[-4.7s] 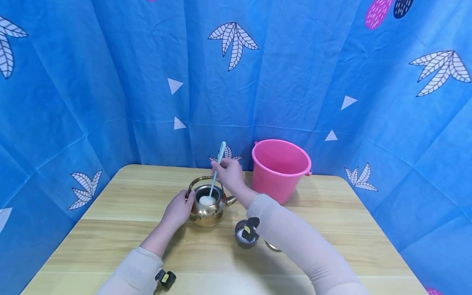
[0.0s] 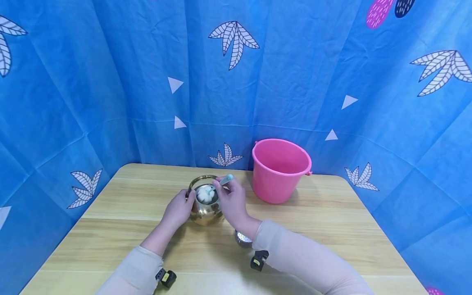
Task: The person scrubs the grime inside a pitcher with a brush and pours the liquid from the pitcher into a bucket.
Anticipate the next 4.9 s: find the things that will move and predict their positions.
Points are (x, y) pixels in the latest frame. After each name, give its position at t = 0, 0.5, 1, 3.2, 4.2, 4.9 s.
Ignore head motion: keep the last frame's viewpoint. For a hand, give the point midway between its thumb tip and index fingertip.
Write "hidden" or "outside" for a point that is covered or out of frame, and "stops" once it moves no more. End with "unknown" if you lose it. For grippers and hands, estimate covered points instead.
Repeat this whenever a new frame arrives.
mint-handled sponge brush: (216, 188) (211, 191) (207, 195) (196, 195) (198, 185) (203, 179)
right hand: (211, 182) (205, 190) (199, 194) (183, 195) (185, 182) (189, 172)

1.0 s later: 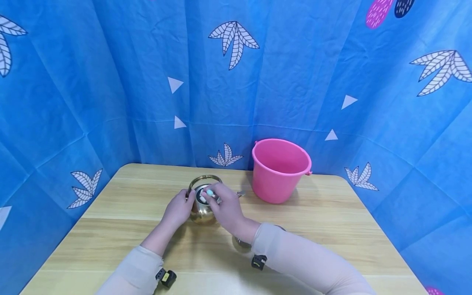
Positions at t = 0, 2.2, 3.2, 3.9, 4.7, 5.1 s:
mint-handled sponge brush: (207, 195) (196, 195) (199, 185) (203, 179) (208, 176) (212, 175)
right hand: (199, 194) (183, 195) (185, 182) (189, 172) (196, 167) (203, 165)

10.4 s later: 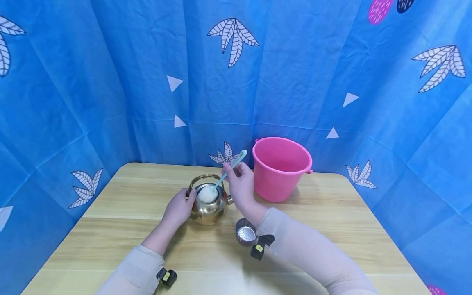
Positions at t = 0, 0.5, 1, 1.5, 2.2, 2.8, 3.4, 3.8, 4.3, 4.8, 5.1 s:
mint-handled sponge brush: (223, 176) (224, 175) (226, 172) (230, 169) (241, 167) (251, 164) (262, 161) (273, 159) (281, 159) (287, 161) (294, 161)
right hand: (222, 164) (224, 162) (226, 158) (231, 155) (243, 151) (254, 148) (267, 145) (276, 144) (286, 142) (293, 144) (299, 145)

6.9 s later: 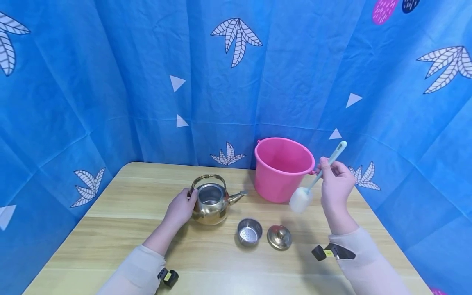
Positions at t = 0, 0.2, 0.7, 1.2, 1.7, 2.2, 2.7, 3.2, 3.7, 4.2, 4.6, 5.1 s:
mint-handled sponge brush: (318, 177) (320, 178) (324, 181) (326, 182) (330, 184) (335, 187) (337, 190) (336, 190) (335, 191) (334, 192) (332, 195) (330, 199)
right hand: (320, 157) (323, 158) (325, 160) (325, 161) (327, 161) (328, 163) (326, 166) (326, 170) (324, 176) (321, 181) (318, 187) (317, 192)

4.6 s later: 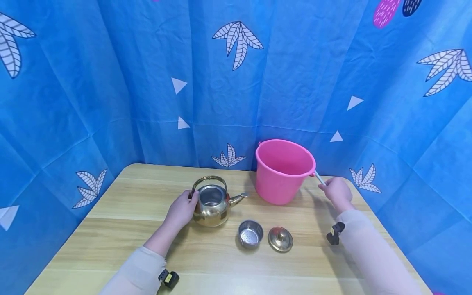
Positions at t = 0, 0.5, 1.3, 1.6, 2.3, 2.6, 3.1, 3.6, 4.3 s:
mint-handled sponge brush: (333, 197) (331, 201) (330, 203) (330, 204) (329, 206) stops
right hand: (319, 189) (318, 194) (315, 200) (315, 200) (314, 201) (313, 201) (311, 201) (311, 201) (317, 196)

